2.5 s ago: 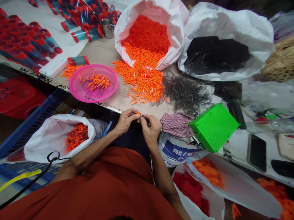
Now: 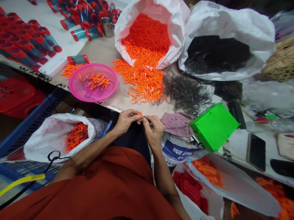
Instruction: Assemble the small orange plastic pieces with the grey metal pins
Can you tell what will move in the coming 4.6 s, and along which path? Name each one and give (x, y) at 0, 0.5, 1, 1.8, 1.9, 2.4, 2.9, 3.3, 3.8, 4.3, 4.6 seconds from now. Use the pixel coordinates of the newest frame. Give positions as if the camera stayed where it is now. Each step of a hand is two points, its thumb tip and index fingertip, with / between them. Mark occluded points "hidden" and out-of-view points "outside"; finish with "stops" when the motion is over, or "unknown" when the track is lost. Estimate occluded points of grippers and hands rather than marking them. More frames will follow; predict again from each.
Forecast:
small orange plastic piece: (140, 114) (140, 114) (140, 114) (140, 116) (140, 116) (139, 114) (141, 117) (139, 119) (140, 117) (139, 124) (138, 124)
left hand: (142, 116)/(141, 114) (142, 116)/(141, 114) (142, 116)/(141, 115) (141, 118)/(141, 117) (140, 118)/(141, 117) (141, 117)/(141, 116) (141, 118)/(141, 117) (139, 115)/(138, 116) (141, 117)/(141, 116) (139, 119)/(140, 119) (138, 119)/(139, 121)

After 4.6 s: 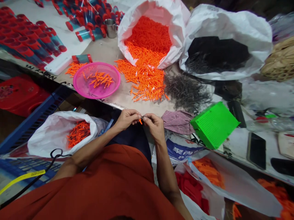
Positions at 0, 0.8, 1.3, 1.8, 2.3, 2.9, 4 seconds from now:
small orange plastic piece: (140, 121) (141, 118) (141, 116) stops
left hand: (140, 116)/(141, 118) (141, 115)/(141, 112) (141, 114)/(141, 111) (141, 113)/(141, 111) (142, 114)/(141, 112) stops

